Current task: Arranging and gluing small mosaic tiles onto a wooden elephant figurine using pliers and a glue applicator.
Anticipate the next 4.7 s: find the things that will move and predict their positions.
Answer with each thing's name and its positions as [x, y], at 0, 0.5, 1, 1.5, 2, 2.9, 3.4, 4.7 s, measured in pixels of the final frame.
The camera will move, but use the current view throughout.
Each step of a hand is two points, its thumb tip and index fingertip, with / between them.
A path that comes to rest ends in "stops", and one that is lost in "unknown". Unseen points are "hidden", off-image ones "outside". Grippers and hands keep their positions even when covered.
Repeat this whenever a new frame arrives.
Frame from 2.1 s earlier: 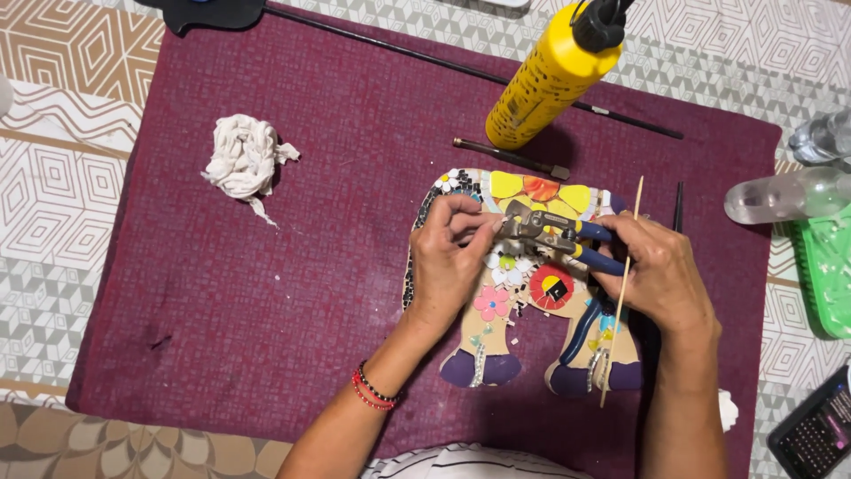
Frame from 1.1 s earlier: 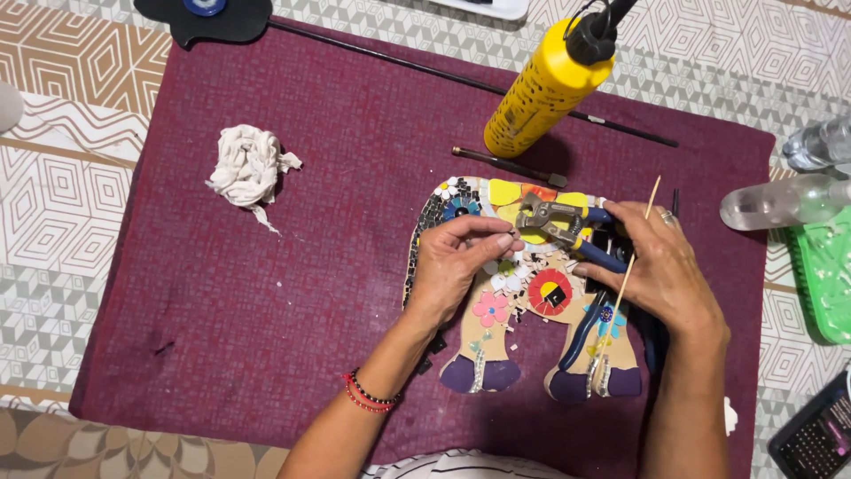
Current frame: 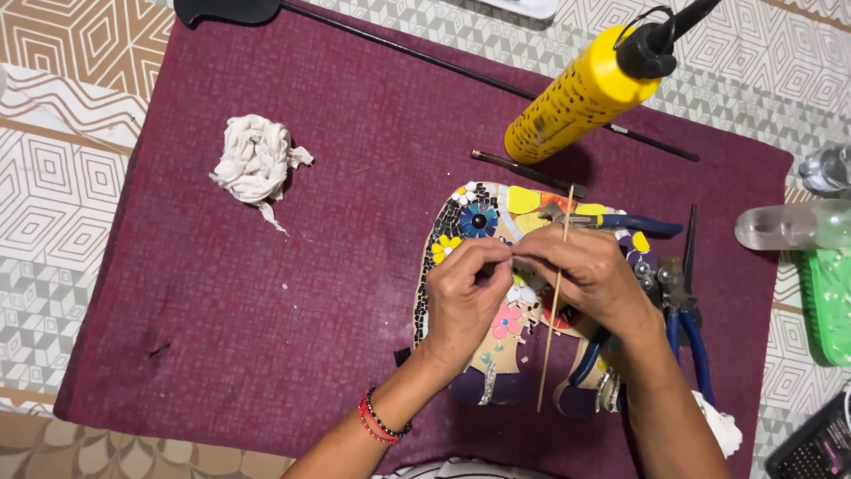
yellow glue bottle: [580, 97] [580, 97] [580, 97] [580, 97] [589, 87] [698, 135] [649, 164] [643, 165]
wooden skewer: [556, 295] [569, 288] [586, 252] [537, 271] stops
left hand: [506, 257]/[513, 256] [492, 249]/[495, 246] [487, 243]/[491, 241] [510, 254]/[518, 254] [497, 250]/[502, 249] [474, 232]/[479, 229] stops
right hand: [522, 257]/[508, 255] [559, 237]/[561, 190] [628, 245]/[619, 207] [624, 179]/[598, 172] [607, 99]/[530, 104] [632, 154]/[679, 91] [597, 179]/[642, 117] [575, 222]/[615, 139]

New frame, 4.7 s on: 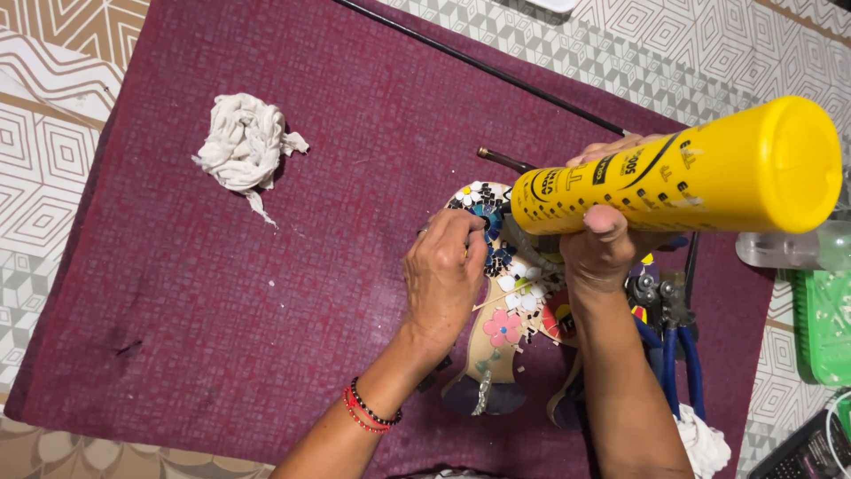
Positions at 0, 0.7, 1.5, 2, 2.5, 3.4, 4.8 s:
yellow glue bottle: [672, 180] [671, 177] [681, 175] [713, 192] [786, 172] [655, 127] [633, 121]
wooden skewer: [525, 287] [525, 287] [525, 287] [525, 287] [525, 287] [525, 287] [570, 290]
left hand: [475, 235]/[482, 232] [475, 236]/[482, 233] [475, 236]/[484, 232] [471, 232]/[479, 232] [479, 235]/[487, 235] [488, 241]/[495, 240] [543, 271]/[546, 269]
right hand: [593, 235]/[638, 149] [570, 242]/[599, 185] [635, 222]/[669, 137] [693, 224]/[720, 147] outside/[850, 133] [648, 135]/[621, 110] [661, 315]/[646, 304]

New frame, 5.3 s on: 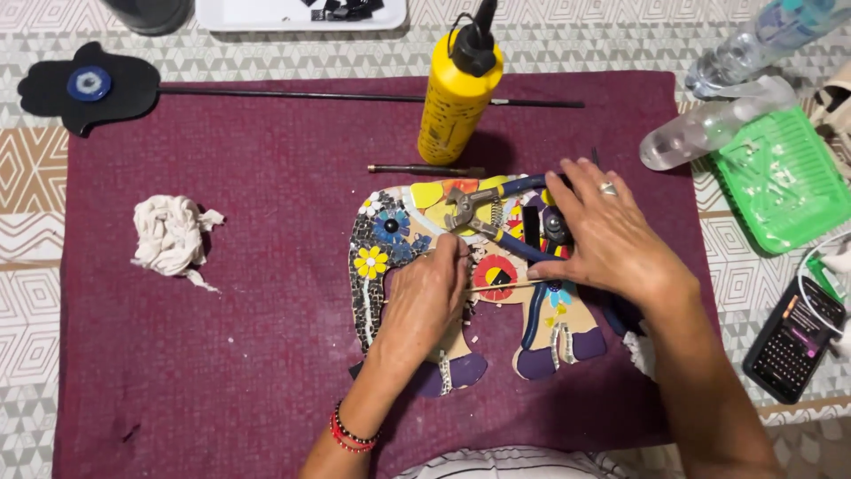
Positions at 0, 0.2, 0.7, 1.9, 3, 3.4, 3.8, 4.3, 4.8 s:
blue-handled tile nippers: [488, 210] [488, 210] [489, 206] [494, 222] [499, 200] [506, 198] [539, 169] stops
tiny black mosaic tile: hidden hidden hidden [424, 233] [419, 230] [377, 213] [386, 222] [382, 221] [390, 203]
left hand: [460, 257]/[459, 262] [455, 250]/[453, 252] [427, 248]/[435, 250] [415, 238]/[389, 224] [411, 233]/[374, 232] [371, 220]/[334, 231] [383, 227]/[352, 235] [381, 226]/[359, 231] [357, 236]/[347, 218]
right hand: [531, 276]/[551, 175] [536, 279]/[535, 165] [543, 260]/[524, 167] [530, 231]/[510, 203] [519, 244]/[522, 183] [520, 246]/[518, 160] [433, 224]/[421, 221] [388, 221]/[380, 223] [394, 204]/[390, 204]

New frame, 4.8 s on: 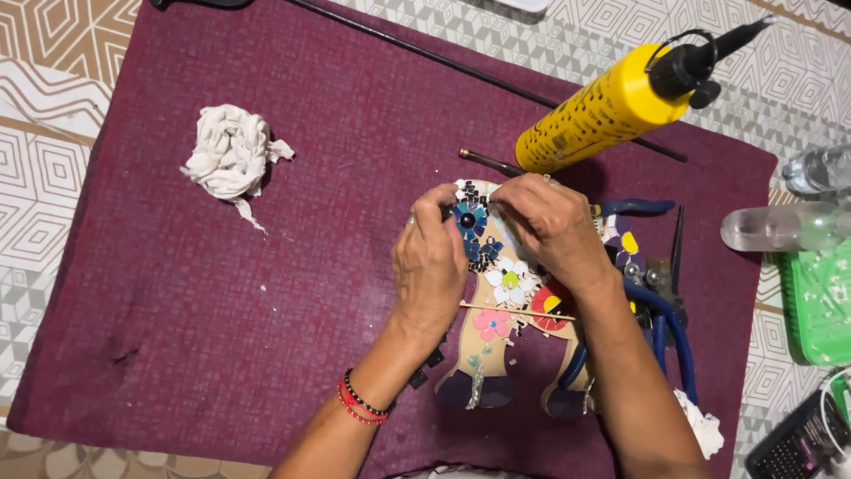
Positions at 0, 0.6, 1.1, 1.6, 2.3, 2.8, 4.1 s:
left hand: [445, 221]/[448, 201] [469, 230]/[452, 194] [469, 232]/[453, 195] [468, 232]/[454, 197] [467, 232]/[454, 198] [468, 232]/[454, 198] [460, 229]/[468, 204]
right hand: [495, 201]/[491, 199] [488, 206]/[478, 204] [488, 206]/[478, 205] [488, 208]/[479, 205] [488, 207]/[477, 204] [488, 208]/[476, 204] [485, 223]/[481, 214]

